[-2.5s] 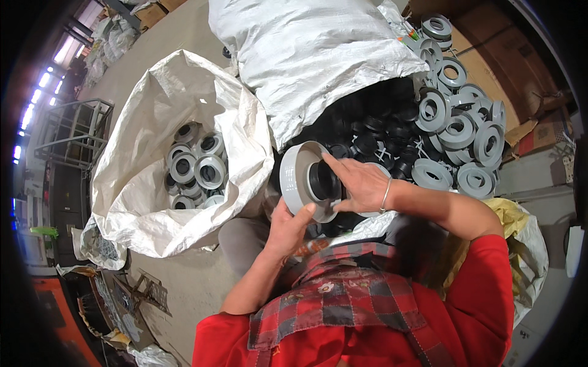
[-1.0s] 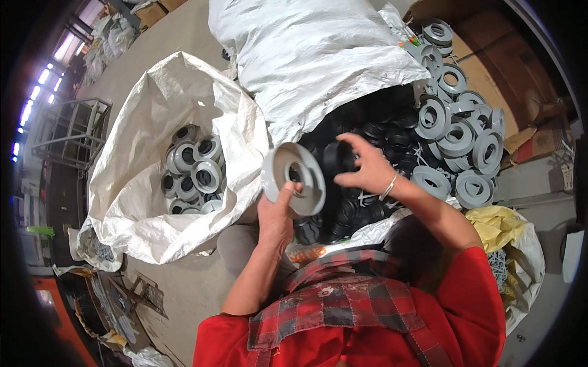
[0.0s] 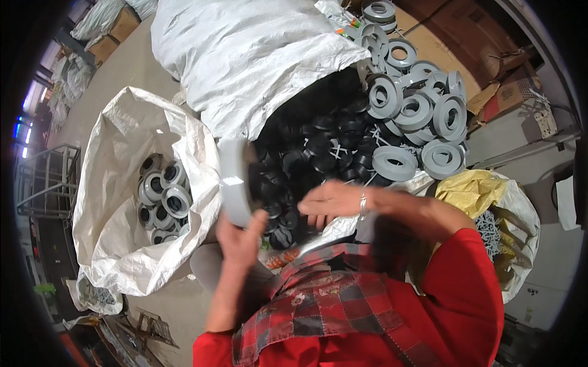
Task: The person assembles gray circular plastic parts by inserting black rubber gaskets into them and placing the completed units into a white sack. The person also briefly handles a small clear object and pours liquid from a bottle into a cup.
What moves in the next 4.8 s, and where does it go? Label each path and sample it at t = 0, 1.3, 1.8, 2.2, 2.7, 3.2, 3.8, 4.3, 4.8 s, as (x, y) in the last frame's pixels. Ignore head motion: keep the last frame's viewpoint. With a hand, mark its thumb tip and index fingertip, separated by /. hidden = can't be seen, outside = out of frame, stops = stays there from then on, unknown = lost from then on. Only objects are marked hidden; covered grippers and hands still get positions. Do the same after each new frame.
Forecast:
gray plastic ring: (395, 162) (277, 184) (296, 209) (228, 177) (174, 190) hidden hidden hidden hidden
black rubber gasket: hidden (289, 179) (305, 214) (247, 174) (172, 192) hidden hidden hidden hidden
gray plastic ring: (383, 95) (383, 95) (383, 95) (383, 95) (378, 106) (267, 194) (276, 183) (295, 201) (302, 210)
black rubber gasket: hidden hidden hidden hidden hidden hidden (285, 177) (303, 203) (309, 213)
left hand: (263, 214)/(247, 197) (266, 194)/(273, 185) (278, 217)/(287, 211) (256, 211)/(244, 202) (262, 201)/(259, 195) (264, 197)/(266, 194) (263, 195)/(268, 184) (274, 209)/(284, 200) (279, 213)/(291, 207)
right hand: (299, 206)/(306, 217) (299, 194)/(287, 155) (319, 212)/(293, 206) (304, 155)/(310, 176) (393, 107)/(391, 86) (281, 138)/(290, 116) (285, 189)/(291, 164) (322, 211)/(290, 196) (326, 220)/(296, 214)

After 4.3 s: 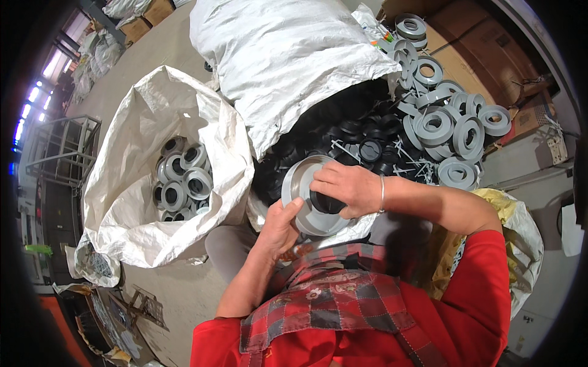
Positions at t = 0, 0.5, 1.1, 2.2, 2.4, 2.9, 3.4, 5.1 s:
gray plastic ring: (317, 195) (322, 205) (299, 181) (198, 152) stops
black rubber gasket: (327, 196) (331, 207) (319, 179) hidden hidden hidden hidden hidden
gray plastic ring: (457, 174) (457, 174) (457, 174) (298, 180) (296, 177) (319, 190) (177, 141) hidden
black rubber gasket: hidden hidden hidden (376, 129) (367, 138) (333, 188) (178, 142) hidden
gray plastic ring: hidden hidden hidden (402, 161) (402, 161) (402, 161) (401, 157) (316, 187)
left hand: (299, 198)/(308, 192) (303, 203)/(314, 200) (313, 205)/(305, 190) (315, 195)/(306, 186) (300, 182)/(303, 180) (304, 191)/(312, 187) (185, 166)/(148, 160) (324, 202)/(320, 187)
right hand: (344, 207)/(317, 187) (346, 216)/(319, 206) (332, 169)/(333, 213) (391, 125)/(388, 112) (372, 127)/(375, 125) (338, 207)/(326, 168) (380, 168)/(398, 151) (337, 203)/(343, 172)

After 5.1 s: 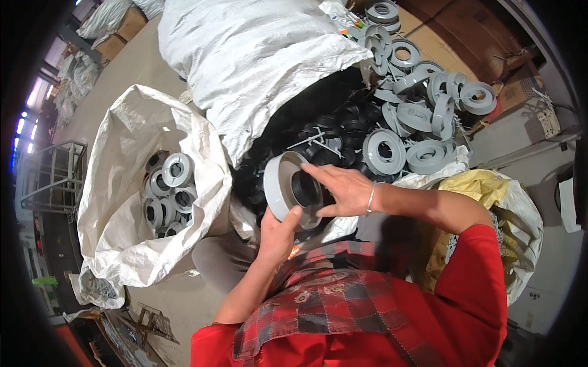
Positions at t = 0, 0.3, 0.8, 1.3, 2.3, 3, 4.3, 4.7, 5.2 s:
gray plastic ring: (291, 190) (159, 184) (162, 196) hidden hidden hidden hidden hidden hidden
black rubber gasket: (306, 188) (175, 172) hidden hidden hidden hidden hidden hidden hidden
gray plastic ring: (384, 151) (384, 151) (308, 196) (284, 180) (293, 187) hidden hidden hidden hidden
black rubber gasket: hidden hidden hidden (314, 132) (309, 185) hidden hidden hidden hidden
gray plastic ring: (415, 117) (415, 117) (415, 117) (415, 117) (415, 117) (364, 139) (300, 191) (293, 186) (301, 200)
left hand: (299, 206)/(295, 191) (190, 194)/(150, 193) (290, 184)/(299, 186) (276, 180)/(282, 179) (298, 202)/(295, 188) (289, 185)/(292, 182) (291, 200)/(297, 187) (298, 204)/(296, 191) (287, 194)/(294, 186)
right hand: (313, 204)/(317, 171) (345, 158)/(360, 143) (317, 201)/(304, 186) (319, 122)/(322, 120) (311, 199)/(324, 187) (366, 170)/(366, 152) (331, 203)/(302, 171) (316, 203)/(311, 167) (331, 204)/(299, 185)

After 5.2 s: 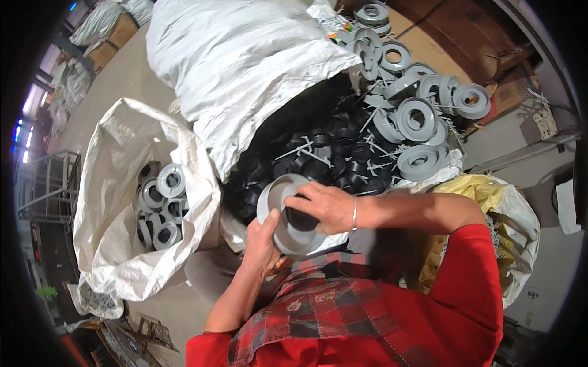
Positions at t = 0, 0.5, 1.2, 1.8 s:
gray plastic ring: (291, 214) (293, 211) (157, 171) (164, 196)
black rubber gasket: (302, 212) (301, 210) (171, 160) hidden
gray plastic ring: (415, 119) (415, 119) (415, 119) (309, 200)
left hand: (276, 209)/(284, 200) (280, 204)/(286, 197) (183, 192)/(150, 181) (287, 204)/(280, 189)
right hand: (322, 217)/(288, 200) (313, 221)/(295, 201) (354, 127)/(363, 117) (304, 142)/(311, 159)

